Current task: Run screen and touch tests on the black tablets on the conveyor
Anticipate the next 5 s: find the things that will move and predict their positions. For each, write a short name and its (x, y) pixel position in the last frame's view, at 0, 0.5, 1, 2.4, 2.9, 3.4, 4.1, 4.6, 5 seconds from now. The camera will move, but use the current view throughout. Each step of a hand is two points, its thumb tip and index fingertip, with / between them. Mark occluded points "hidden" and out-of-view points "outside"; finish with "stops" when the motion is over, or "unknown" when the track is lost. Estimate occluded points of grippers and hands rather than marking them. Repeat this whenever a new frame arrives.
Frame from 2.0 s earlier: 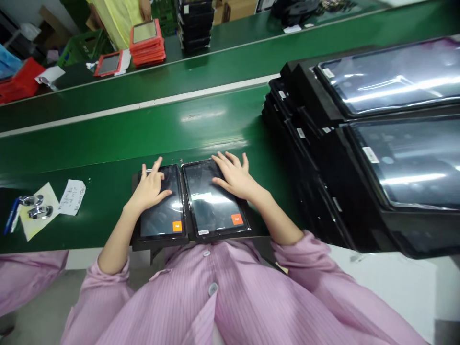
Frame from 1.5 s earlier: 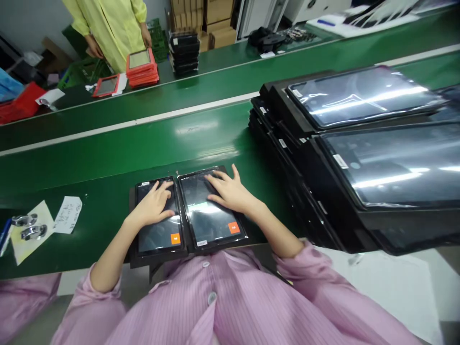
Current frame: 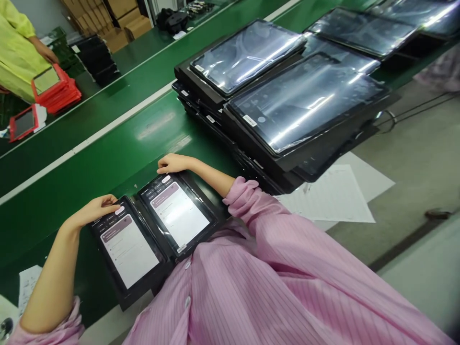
black foam tray with two tablets: (154, 234) (154, 234) (154, 234) (160, 209) (154, 208) stops
left hand: (124, 206)/(116, 208) (121, 204)/(116, 209) (125, 210)/(119, 206) (95, 231)/(94, 217) (90, 209)/(105, 203) (88, 215)/(102, 209) (88, 215)/(102, 209) (94, 213)/(98, 207) (136, 226)/(140, 215)
right hand: (158, 172)/(163, 174) (158, 183)/(166, 178) (157, 185)/(164, 178) unknown

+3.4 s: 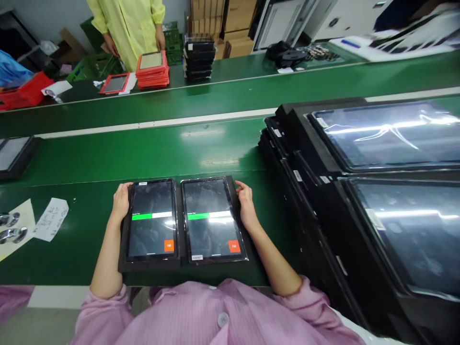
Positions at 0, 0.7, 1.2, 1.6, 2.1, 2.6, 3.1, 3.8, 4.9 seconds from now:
left hand: (123, 185)/(134, 184) (123, 185)/(133, 184) (128, 186)/(132, 181) (158, 224)/(165, 216) (171, 205)/(176, 197) (169, 204)/(176, 194) (159, 187)/(166, 175) (118, 164)/(123, 172) (127, 231)/(121, 211)
right hand: (243, 190)/(234, 183) (239, 190)/(233, 182) (220, 205)/(231, 183) (222, 210)/(232, 186) (231, 203)/(231, 198) (232, 204)/(231, 193) (232, 204)/(231, 192) (232, 203)/(234, 191) (235, 219)/(231, 209)

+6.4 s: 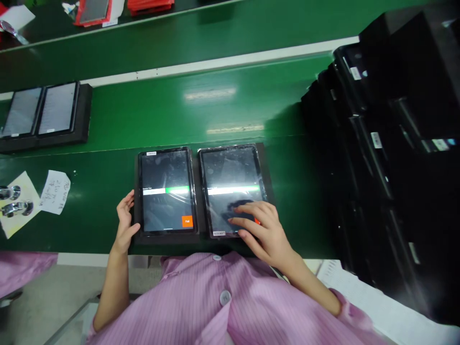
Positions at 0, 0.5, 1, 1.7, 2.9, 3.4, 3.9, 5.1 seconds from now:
black foam tray with two tablets: (200, 194) (200, 194) (200, 194) (200, 194) hidden (436, 139) hidden outside
slim pen: hidden hidden hidden hidden outside outside outside (417, 307)
left hand: (140, 222)/(131, 197) (145, 222)/(133, 196) (158, 198)/(154, 172) (197, 171)/(195, 156) unknown
right hand: (240, 227)/(231, 223) (238, 228)/(226, 225) (272, 179)/(265, 163) (260, 163)/(257, 155) unknown

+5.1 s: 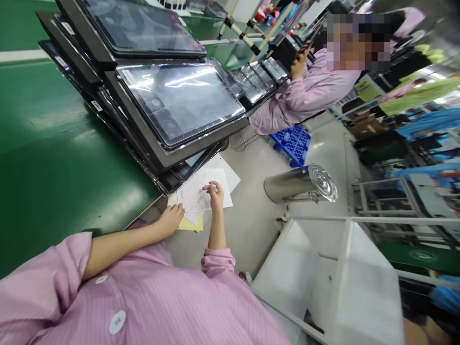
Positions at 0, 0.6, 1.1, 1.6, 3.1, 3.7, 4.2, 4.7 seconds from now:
slim pen: (210, 187) (206, 184) (205, 199) (202, 206) (200, 205) (200, 205) (200, 206) (209, 205)
left hand: (178, 225)/(185, 210) (174, 221)/(184, 210) (174, 220)/(183, 209) (174, 222)/(183, 209) (175, 215)/(180, 208) unknown
right hand: (210, 186)/(209, 183) (201, 175)/(195, 183) (189, 193)/(193, 198) (188, 201)/(193, 208) (187, 201)/(192, 207) (188, 201)/(193, 208) (188, 201)/(194, 208) (194, 198)/(199, 205)

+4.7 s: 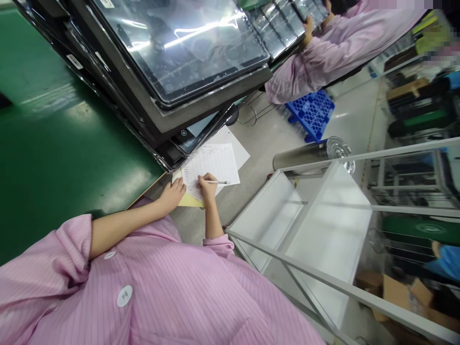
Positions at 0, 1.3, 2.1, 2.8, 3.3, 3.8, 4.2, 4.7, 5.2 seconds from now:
black foam tray with two tablets: (4, 101) (4, 101) outside outside outside (8, 233) outside stops
slim pen: (215, 182) (222, 181) hidden hidden (209, 150) hidden hidden hidden hidden
left hand: (180, 192)/(185, 186) (180, 192)/(185, 186) outside outside unknown
right hand: (200, 175)/(205, 183) (209, 176)/(216, 182) (207, 175)/(201, 167) (43, 76)/(59, 69) (41, 139)/(50, 111) (105, 175)/(104, 158) (28, 250)/(4, 235) (51, 217)/(37, 199) (46, 223)/(20, 208)

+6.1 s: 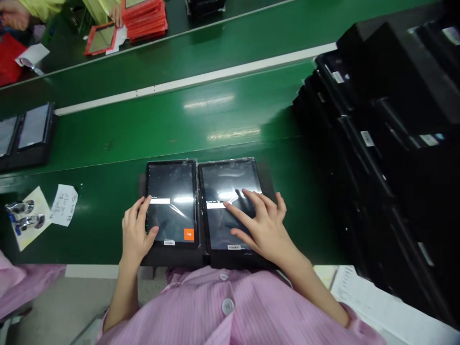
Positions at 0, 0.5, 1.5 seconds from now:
left hand: (159, 225)/(151, 198) (182, 203)/(171, 181) (185, 190)/(179, 168)
right hand: (229, 224)/(225, 204) (242, 192)/(244, 168) (247, 175)/(241, 166)

